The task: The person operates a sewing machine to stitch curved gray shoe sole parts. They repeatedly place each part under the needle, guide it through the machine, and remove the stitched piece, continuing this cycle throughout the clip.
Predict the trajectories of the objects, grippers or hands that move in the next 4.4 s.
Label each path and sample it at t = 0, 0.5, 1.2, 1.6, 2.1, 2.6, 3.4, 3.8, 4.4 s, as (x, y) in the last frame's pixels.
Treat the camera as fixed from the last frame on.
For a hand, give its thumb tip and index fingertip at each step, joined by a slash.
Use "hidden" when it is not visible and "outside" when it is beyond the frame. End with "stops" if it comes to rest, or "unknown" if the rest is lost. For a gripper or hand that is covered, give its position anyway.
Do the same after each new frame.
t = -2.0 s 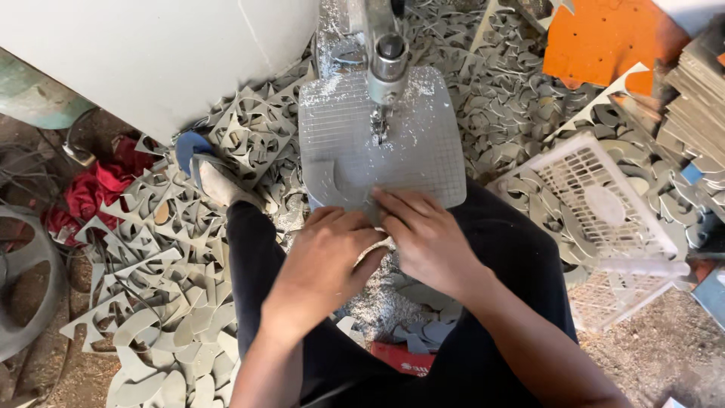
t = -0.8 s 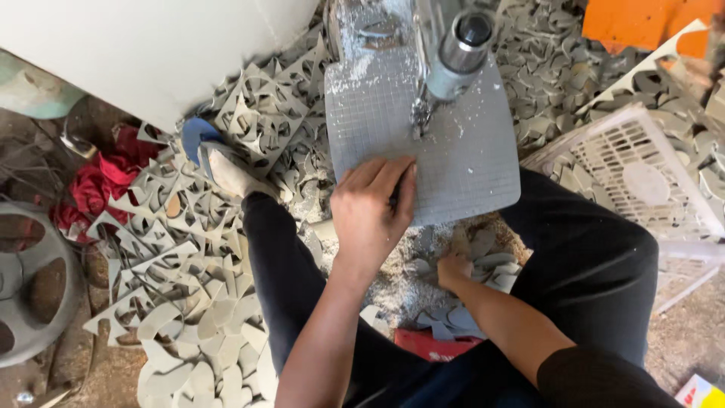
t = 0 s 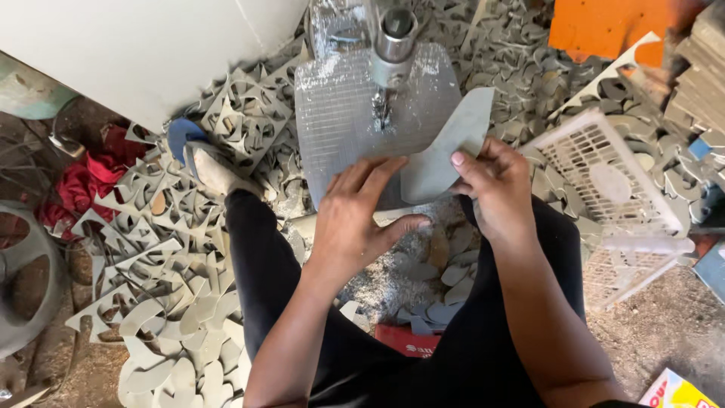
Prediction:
curved gray sole piece: (450, 153) (415, 158) (412, 160) (413, 159) (416, 156) (417, 154) (413, 150) (410, 150) (397, 155)
left hand: (423, 225)/(399, 164) (363, 181)/(372, 153) (398, 180)/(376, 139) (401, 180)/(378, 138) (405, 176)/(380, 140) (407, 170)/(383, 136) (401, 166)/(383, 128) (420, 175)/(380, 124) (408, 173)/(376, 126)
right hand: (456, 160)/(456, 154) (453, 171)/(460, 139) (437, 188)/(434, 158) (439, 185)/(437, 158) (445, 178)/(440, 153) (445, 173)/(442, 151) (435, 174)/(439, 156) (432, 174)/(442, 158) (419, 184)/(428, 170)

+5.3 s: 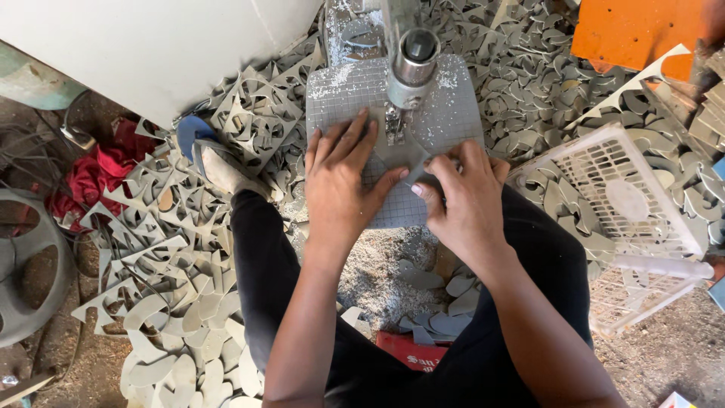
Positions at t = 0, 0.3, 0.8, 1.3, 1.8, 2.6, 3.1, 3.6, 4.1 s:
left hand: (402, 174)/(372, 123) (405, 177)/(370, 131) (403, 170)/(373, 123) (397, 164)/(377, 112) (391, 161)/(377, 120) (389, 154)/(381, 116) (406, 175)/(376, 124) (407, 197)/(381, 126) (398, 186)/(377, 121)
right hand: (417, 189)/(430, 174) (419, 189)/(433, 174) (413, 187)/(430, 172) (402, 181)/(421, 172) (397, 177)/(416, 168) (395, 215)/(424, 139) (392, 212)/(427, 125) (392, 215)/(429, 127) (393, 209)/(429, 131)

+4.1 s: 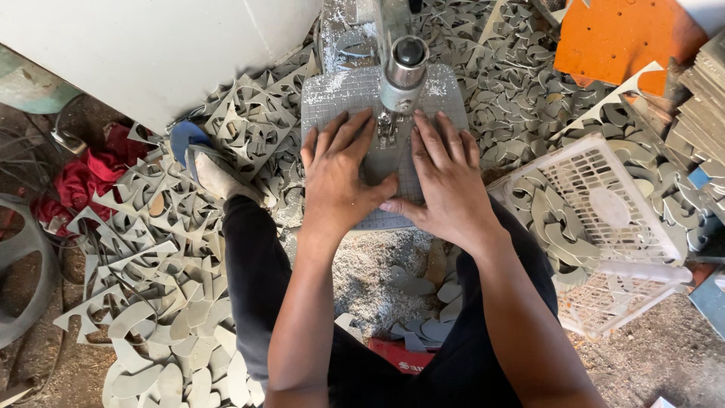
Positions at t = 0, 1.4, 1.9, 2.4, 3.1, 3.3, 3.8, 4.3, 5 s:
curved gray sole piece: (386, 153) (384, 132) (382, 129) (381, 123) (364, 97) (339, 93) (400, 240) hidden hidden
small gray offcut: hidden hidden hidden hidden (406, 137) (479, 89) hidden hidden hidden
left hand: (390, 184)/(370, 120) (376, 163)/(359, 127) (371, 155)/(352, 124) (369, 147)/(350, 121) (353, 127)/(327, 105) (327, 136)/(302, 127) (366, 257)/(355, 244) (360, 182)/(349, 176) (346, 176)/(344, 179)
right hand: (385, 207)/(419, 132) (417, 183)/(425, 146) (415, 185)/(423, 151) (413, 186)/(421, 155) (412, 179)/(422, 148) (457, 145)/(494, 104) (453, 259)/(453, 228) (533, 260)/(553, 246) (376, 284)/(379, 280)

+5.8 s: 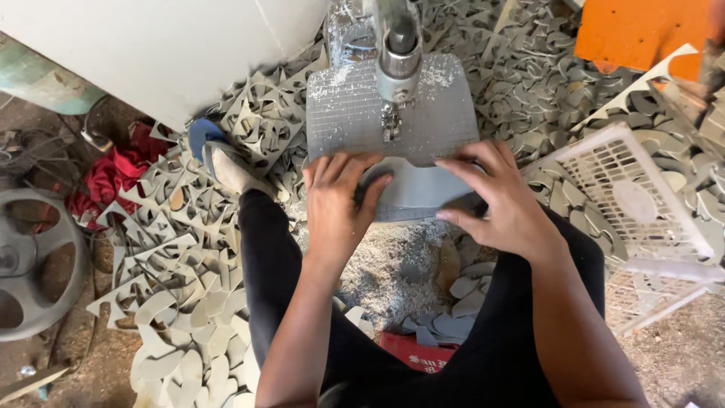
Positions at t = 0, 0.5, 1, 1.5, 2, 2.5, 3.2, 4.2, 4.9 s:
curved gray sole piece: (413, 186) (408, 180) (410, 167) (408, 165) (407, 165) (405, 165) (403, 162) (401, 156) (399, 156)
left hand: (389, 180)/(376, 160) (404, 206)/(384, 164) (400, 190)/(381, 150) (400, 190)/(380, 148) (397, 188)/(377, 148) (392, 187)/(378, 147) (390, 181)/(379, 139) (404, 176)/(364, 128) (397, 168)/(367, 119)
right hand: (442, 216)/(441, 171) (438, 214)/(439, 172) (434, 197)/(436, 158) (431, 198)/(434, 159) (430, 197)/(435, 157) (424, 196)/(436, 160) (419, 191)/(436, 157) (414, 188)/(434, 160) (403, 184)/(424, 158)

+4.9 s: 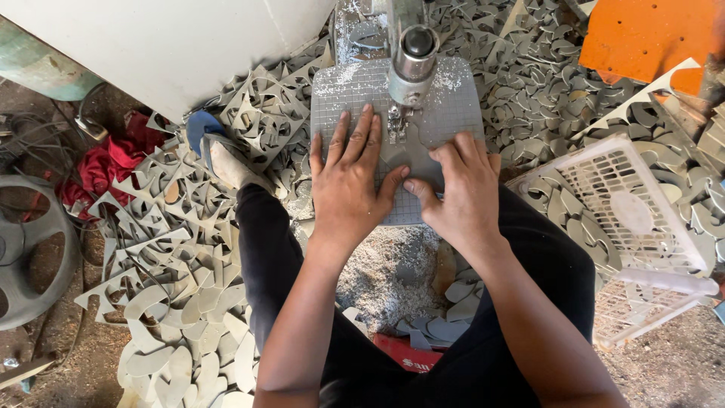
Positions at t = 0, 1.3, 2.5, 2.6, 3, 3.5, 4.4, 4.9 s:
curved gray sole piece: (406, 156) (403, 158) (402, 161) (402, 161) (401, 165) (398, 160) (396, 150) (393, 139)
left hand: (404, 169)/(375, 117) (389, 162)/(378, 125) (391, 158)/(383, 114) (391, 157)/(384, 113) (390, 163)/(378, 135) (406, 211)/(377, 140) (393, 187)/(374, 134) (378, 171)/(369, 131)
right hand: (408, 186)/(431, 160) (398, 174)/(424, 157) (400, 213)/(429, 132) (400, 213)/(429, 131) (385, 211)/(426, 140) (388, 223)/(426, 131) (414, 208)/(431, 139) (419, 206)/(427, 151)

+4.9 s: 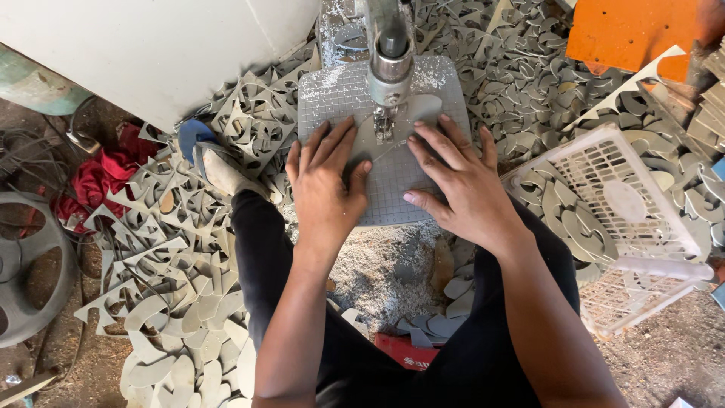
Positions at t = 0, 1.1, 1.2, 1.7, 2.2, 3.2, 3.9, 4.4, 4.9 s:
curved gray sole piece: (379, 134) (386, 125) (384, 124) (380, 117) (326, 85) hidden hidden hidden hidden
curved gray sole piece: hidden hidden hidden hidden hidden hidden hidden (374, 289) (384, 214)
left hand: (366, 166)/(355, 127) (361, 150)/(349, 122) (362, 147)/(346, 120) (360, 132)/(339, 105) (311, 123)/(296, 127) (370, 193)/(362, 190) (361, 189)/(357, 192) (371, 207)/(366, 206) (375, 226)/(367, 204)
right hand: (409, 199)/(414, 145) (405, 202)/(418, 148) (405, 204)/(418, 151) (395, 194)/(416, 140) (489, 118)/(536, 75) (535, 235)/(558, 215) (412, 252)/(421, 263) (403, 293)/(399, 291) (402, 227)/(404, 196)

